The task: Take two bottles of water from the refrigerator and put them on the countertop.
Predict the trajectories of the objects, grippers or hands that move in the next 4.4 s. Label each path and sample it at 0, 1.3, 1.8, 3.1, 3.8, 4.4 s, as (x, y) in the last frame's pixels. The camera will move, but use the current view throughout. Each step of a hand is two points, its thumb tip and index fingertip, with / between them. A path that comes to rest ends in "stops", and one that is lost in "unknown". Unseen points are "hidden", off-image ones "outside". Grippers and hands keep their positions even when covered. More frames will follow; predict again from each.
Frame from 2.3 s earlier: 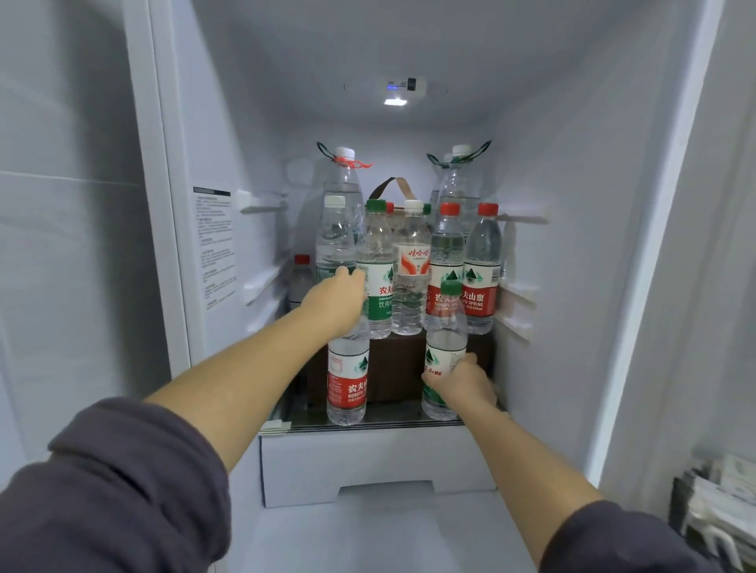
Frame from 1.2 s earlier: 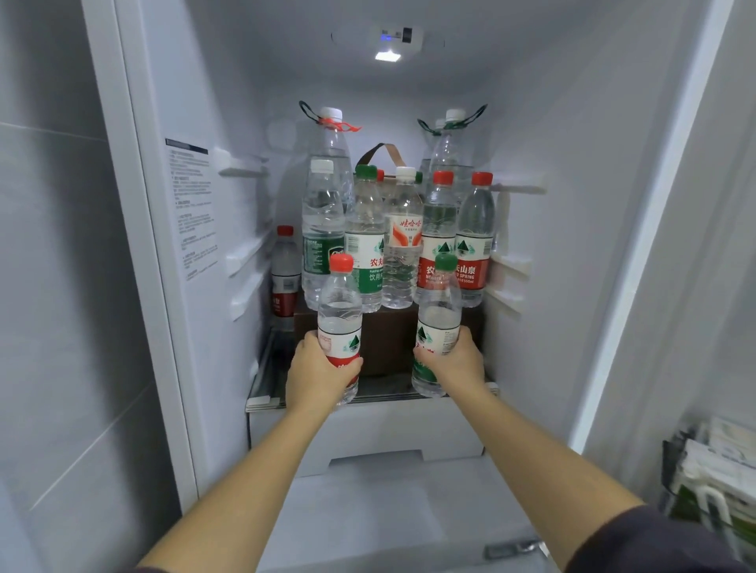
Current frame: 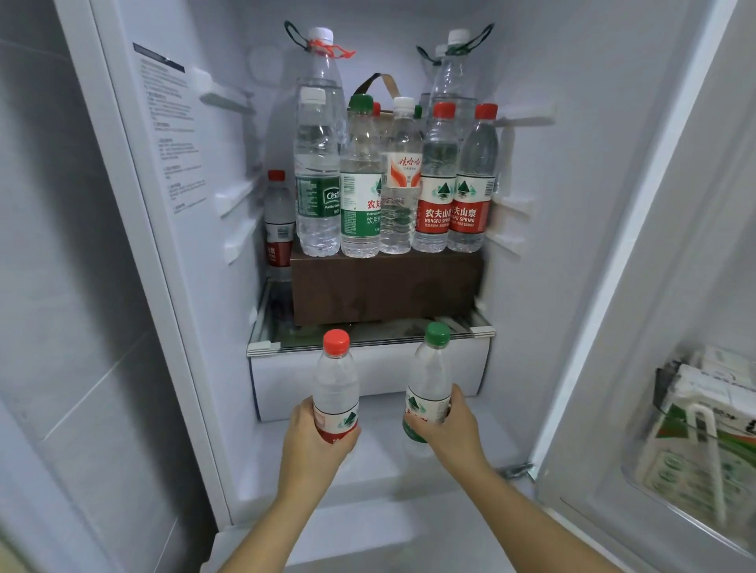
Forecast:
red-capped water bottle with red label: (335, 396) (336, 398) (344, 392) outside hidden hidden
green-capped water bottle with green label: (428, 390) (429, 390) (427, 387) outside hidden hidden
left hand: (358, 430)/(331, 413) (364, 434)/(333, 397) (367, 424)/(349, 397) outside unknown
right hand: (406, 417)/(429, 393) (399, 428)/(426, 387) (399, 422)/(422, 396) outside unknown

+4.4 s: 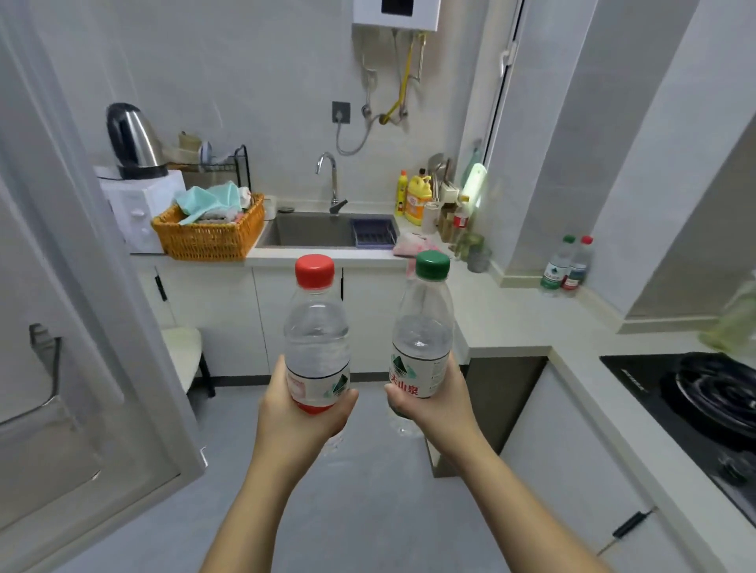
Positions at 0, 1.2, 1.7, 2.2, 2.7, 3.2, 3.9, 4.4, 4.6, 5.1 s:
red-capped water bottle with red label: (317, 352) (513, 295) (506, 260) (520, 271) (516, 284) (515, 289) (516, 277) stops
green-capped water bottle with green label: (422, 345) (599, 292) (571, 251) (571, 260) (557, 274) (554, 281) (544, 267) stops
left hand: (352, 397)/(322, 375) (551, 320)/(529, 300) (526, 276)/(515, 263) (537, 281)/(525, 266) (531, 292)/(520, 283) (527, 300)/(520, 286) (526, 288)/(514, 281) stops
right hand: (387, 388)/(405, 361) (562, 324)/(578, 301) (544, 279)/(560, 265) (549, 284)/(564, 274) (539, 296)/(551, 286) (537, 308)/(550, 301) (533, 296)/(545, 294) (539, 298)/(548, 296) (541, 299)/(551, 296) (563, 299)/(565, 292)

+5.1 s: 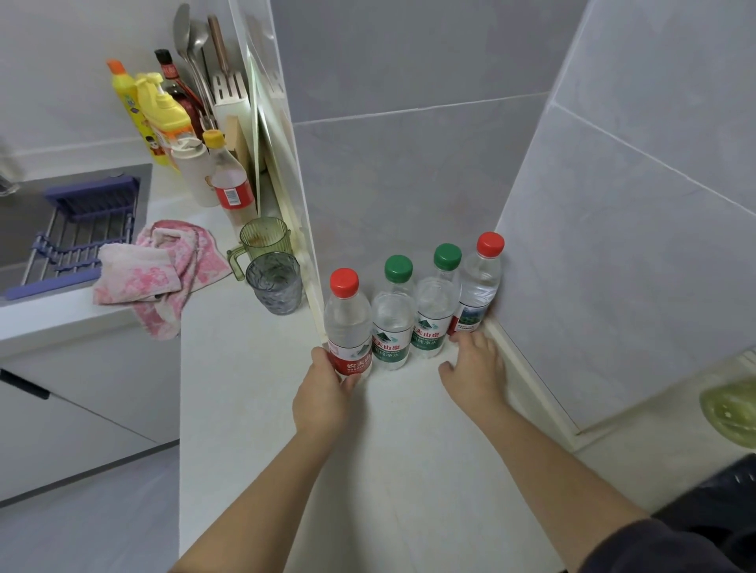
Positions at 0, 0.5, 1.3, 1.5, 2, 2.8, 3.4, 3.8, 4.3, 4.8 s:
left hand: (356, 367)/(333, 365) (306, 439)/(273, 399) unknown
right hand: (448, 363)/(452, 338) (419, 409)/(425, 371) outside unknown

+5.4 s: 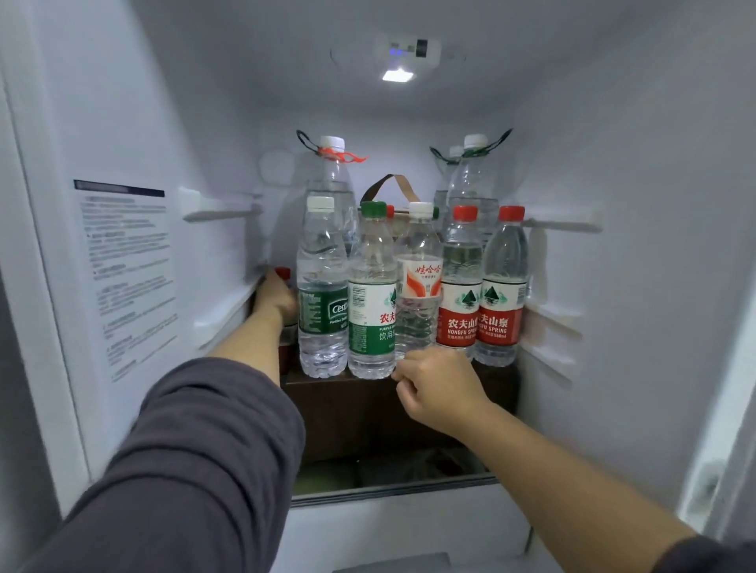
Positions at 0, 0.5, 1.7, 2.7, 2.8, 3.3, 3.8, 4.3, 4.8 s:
red-capped water bottle with red label: (286, 325) (281, 328) (271, 374) (346, 412) (347, 407) (349, 396) (445, 385) (459, 391) (459, 389)
left hand: (286, 275)/(292, 278) (315, 282)/(301, 279) (267, 330)/(268, 310) (360, 337)/(362, 331) (361, 331)/(363, 322) (314, 376)/(323, 366) (309, 398)/(312, 404) (318, 357)/(302, 336) (350, 334)/(308, 314)
right hand: (401, 376)/(399, 384) (399, 372)/(403, 385) (397, 373)/(404, 382) (418, 424)/(396, 391) (412, 428)/(395, 396) (326, 430)/(360, 393) (423, 412)/(454, 384) (435, 416)/(470, 395) (436, 413)/(470, 392)

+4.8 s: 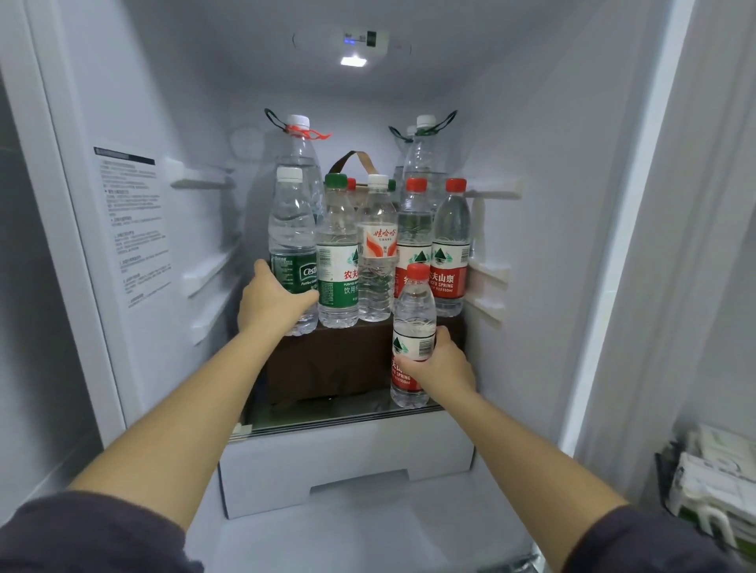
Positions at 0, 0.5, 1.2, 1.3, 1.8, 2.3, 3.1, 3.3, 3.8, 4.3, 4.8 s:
red-capped water bottle with red label: (413, 338) (413, 337) (411, 343) (408, 348) (411, 421) (412, 463) (401, 454) (401, 453) (400, 456) (414, 464) (489, 513)
white-capped water bottle with dark green label: (293, 253) (334, 347) (334, 353) (337, 358) (338, 433) (342, 478) (337, 462) (338, 462) (339, 460) (329, 461) (369, 480)
left hand: (317, 291)/(280, 275) (355, 386)/(321, 348) (356, 392)/(325, 363) (360, 396)/(330, 365) (368, 475)/(340, 438) (364, 531)/(340, 493) (364, 490)/(336, 462) (366, 489)/(337, 457) (365, 495)/(343, 460) (363, 491)/(337, 457) (409, 519)/(383, 471)
right hand: (393, 356)/(422, 339) (394, 358)/(423, 343) (388, 375)/(415, 350) (385, 383)/(411, 355) (384, 465)/(407, 428) (388, 510)/(411, 475) (385, 483)/(403, 447) (381, 478)/(396, 440) (378, 472)/(389, 438) (385, 483)/(407, 455) (446, 526)/(474, 496)

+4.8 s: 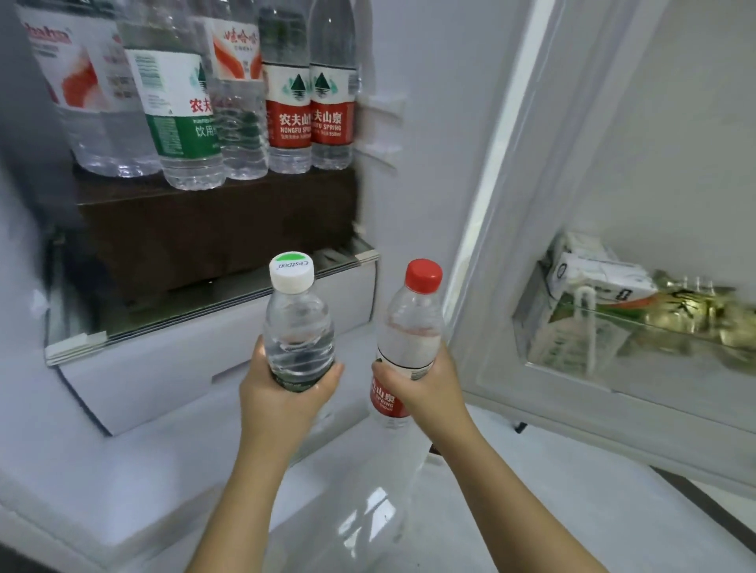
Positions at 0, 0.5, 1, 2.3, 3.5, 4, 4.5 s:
red-capped water bottle with red label: (408, 345) (600, 446) outside outside outside outside outside
white-capped water bottle with dark green label: (299, 343) (505, 433) outside outside outside outside outside
left hand: (336, 370)/(301, 336) (570, 489)/(505, 416) outside outside outside outside outside
right hand: (372, 366)/(392, 336) (557, 473)/(581, 431) outside outside outside outside outside

